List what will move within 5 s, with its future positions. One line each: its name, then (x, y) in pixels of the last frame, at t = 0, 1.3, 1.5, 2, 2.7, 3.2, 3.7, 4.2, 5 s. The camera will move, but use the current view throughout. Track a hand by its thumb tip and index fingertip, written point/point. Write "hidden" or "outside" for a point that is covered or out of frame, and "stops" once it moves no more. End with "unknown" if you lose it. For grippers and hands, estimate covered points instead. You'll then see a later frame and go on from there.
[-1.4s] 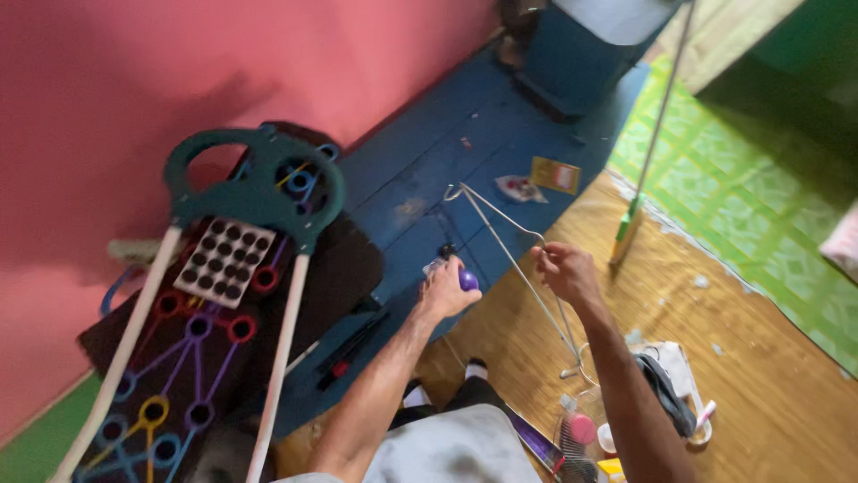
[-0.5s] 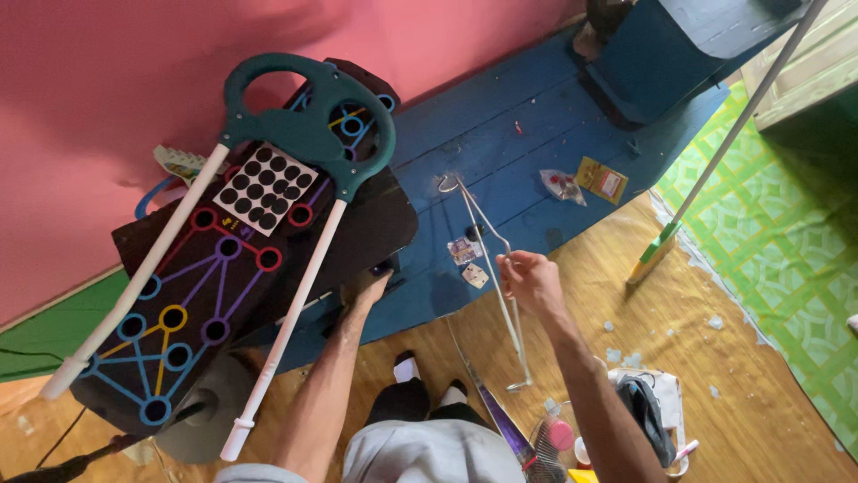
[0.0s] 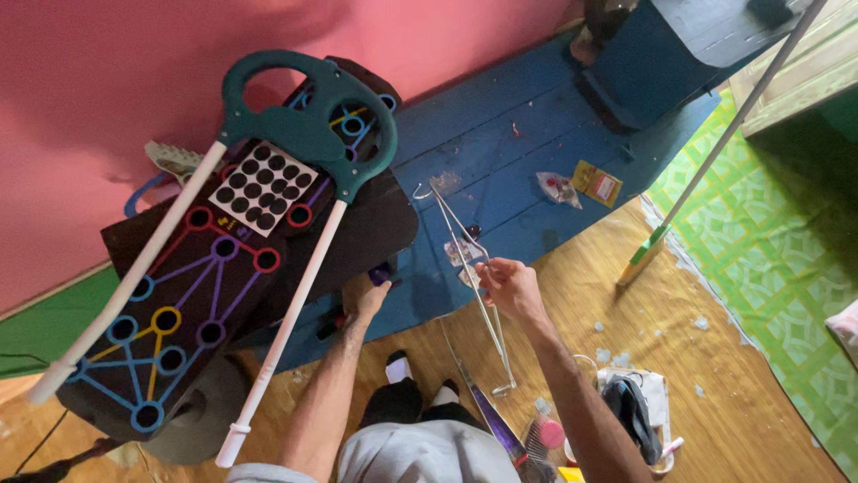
purple ball: (381, 274) hidden hidden (427, 381) stops
white wire hanger: (472, 275) (473, 278) (481, 281) (531, 315) outside outside outside outside outside
left hand: (390, 280)/(368, 252) (395, 317)/(397, 283) (398, 321)/(400, 286) (452, 344)/(454, 321) (520, 461)/(529, 447) outside outside outside outside
right hand: (482, 266)/(479, 270) (483, 275)/(481, 284) (492, 279)/(487, 282) (546, 319)/(540, 331) outside outside outside outside outside

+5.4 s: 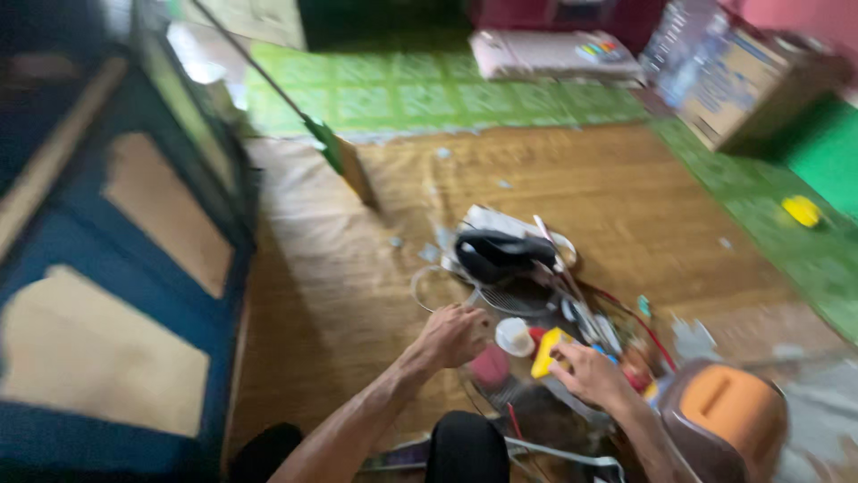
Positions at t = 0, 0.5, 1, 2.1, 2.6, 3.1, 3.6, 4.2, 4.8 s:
white plug adapter: (75, 389) (75, 389) hidden outside outside outside outside outside outside
left hand: (485, 342)/(484, 326) (283, 286)/(269, 268) outside outside outside outside outside outside outside
right hand: (550, 367)/(554, 352) (368, 296)/(364, 273) (70, 349)/(50, 311) outside outside outside outside outside outside

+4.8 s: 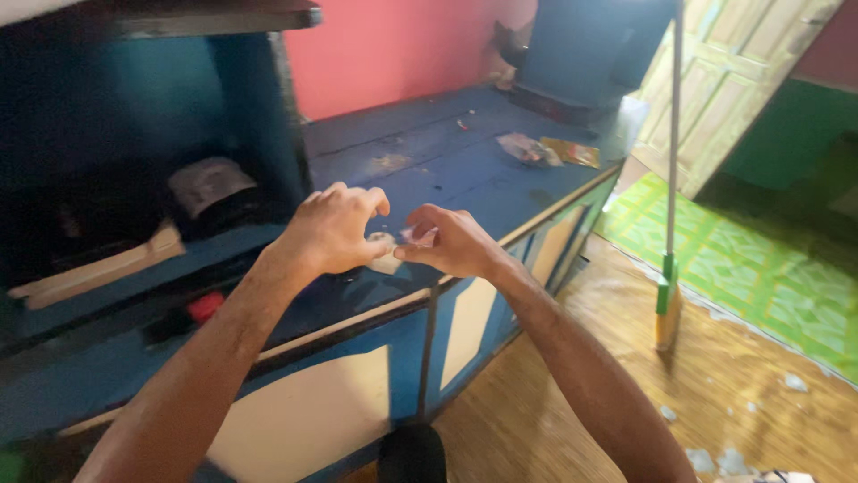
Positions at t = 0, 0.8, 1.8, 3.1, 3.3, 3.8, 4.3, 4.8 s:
round black plug adapter: (326, 252) (332, 273) hidden hidden hidden hidden hidden hidden
green broom with white handle: (673, 168) (673, 168) (673, 168) (630, 143) (647, 135) (646, 143) (666, 140) (662, 135)
left hand: (385, 251)/(381, 213) (602, 220)/(595, 207) (629, 178)/(622, 166) (642, 190)/(636, 178) (646, 189)/(639, 174) (633, 192)/(627, 184) (637, 181)/(633, 183) (636, 178)/(634, 174)
right hand: (401, 255)/(411, 222) (621, 241)/(625, 213) (634, 191)/(643, 174) (636, 182)/(637, 177) (641, 173)/(644, 167) (624, 188)/(629, 181) (635, 179)/(638, 179) (632, 175)/(634, 171)

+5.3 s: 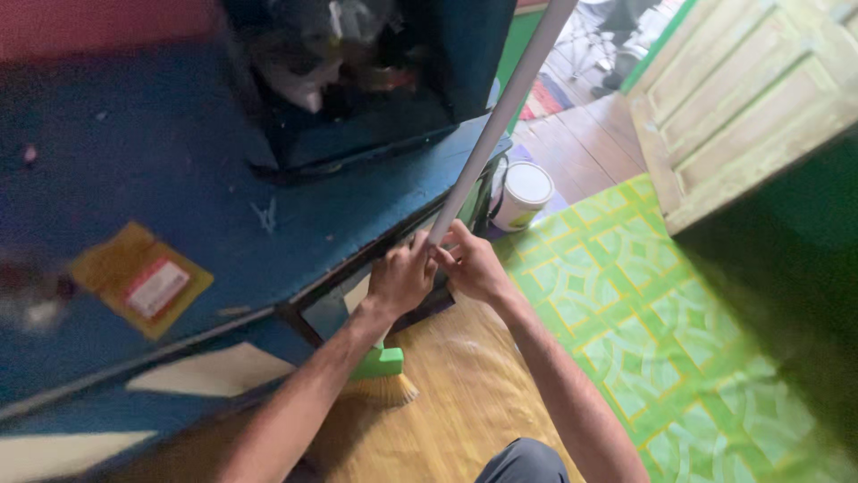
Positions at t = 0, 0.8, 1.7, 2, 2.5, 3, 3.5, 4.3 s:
green broom with white handle: (459, 199) (363, 283) outside outside (23, 464) outside stops
small lidded plastic container: (292, 78) (292, 78) (292, 78) (292, 78) (292, 78) (292, 78) (292, 78) (266, 82)
left hand: (434, 262)/(426, 245) (367, 321)/(334, 312) (95, 454)/(60, 457) (97, 445)/(68, 442) (159, 439)/(130, 453) (308, 315)/(283, 314) (327, 194)/(310, 169) (316, 184)/(304, 161)
right hand: (433, 254)/(436, 235) (362, 321)/(360, 290) (45, 481)/(38, 439) (58, 452)/(39, 417) (197, 436)/(183, 411) (333, 278)/(326, 244) (322, 155)/(311, 106) (297, 107)/(288, 93)

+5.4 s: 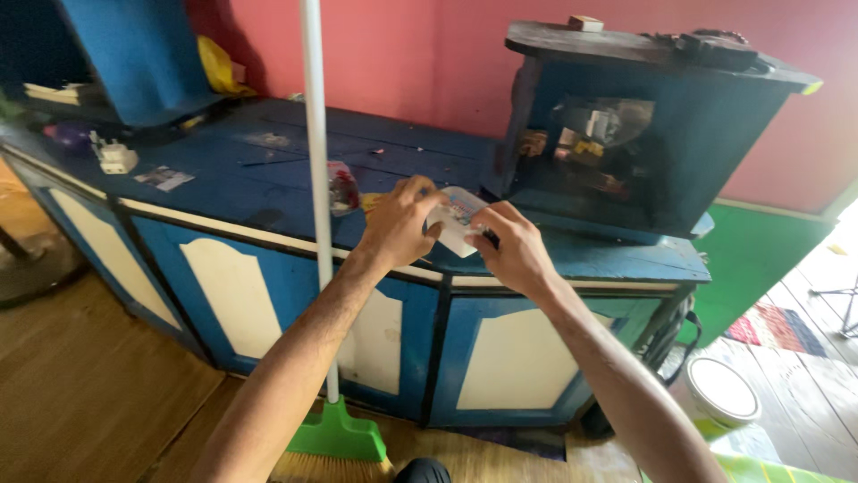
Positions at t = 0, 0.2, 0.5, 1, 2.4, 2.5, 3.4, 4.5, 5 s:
small lidded plastic container: (457, 220) (441, 229) (436, 227) (434, 225) (430, 219) stops
black electrical plug: (489, 239) (468, 245) (484, 235) (483, 239) stops
deck of worn playing cards: (532, 142) (532, 142) (532, 142) (532, 142) hidden hidden (564, 186) (512, 164) (506, 173)
clear plastic bag of items: (603, 122) (603, 122) (603, 122) (603, 122) (603, 122) (603, 122) (603, 122) (602, 132) (601, 141)
left hand: (441, 227)/(444, 205) (419, 236)/(426, 222) (401, 229)/(410, 220) (405, 214)/(413, 213) (514, 208)/(505, 197) (515, 207)/(506, 198) (564, 202)/(531, 175) (525, 171)/(499, 156) (518, 181)/(493, 163)
right hand: (469, 238)/(475, 225) (449, 247)/(453, 232) (459, 245)/(477, 212) (458, 254)/(480, 221) (532, 166)/(535, 142) (530, 168)/(535, 146) (553, 212)/(576, 169) (600, 152)/(613, 143) (602, 167)/(618, 150)

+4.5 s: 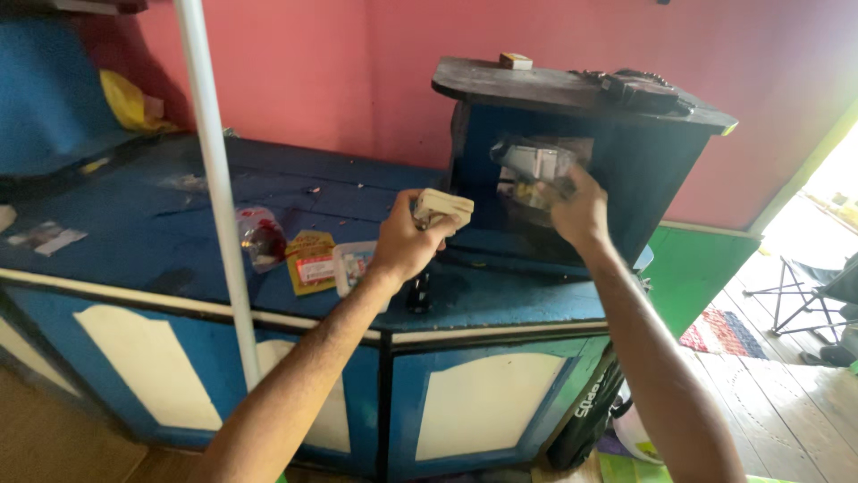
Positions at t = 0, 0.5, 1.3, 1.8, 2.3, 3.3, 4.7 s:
deck of worn playing cards: (444, 209) (438, 219) (436, 217) (432, 218) (368, 237) (322, 231) hidden
clear plastic bag of items: (540, 166) (540, 176) (544, 175) (537, 187) (524, 206) (525, 240) (343, 217)
left hand: (459, 216)/(432, 198) (451, 229)/(426, 206) (447, 227)/(422, 206) (445, 232)/(415, 203) (371, 240)/(338, 220) (310, 226)/(296, 226) (309, 263)/(289, 208)
right hand: (541, 187)/(553, 176) (543, 203)/(558, 184) (558, 199)/(558, 191) (547, 209)/(553, 189) (532, 230)/(533, 214) (523, 266)/(525, 247) (389, 242)/(377, 218)

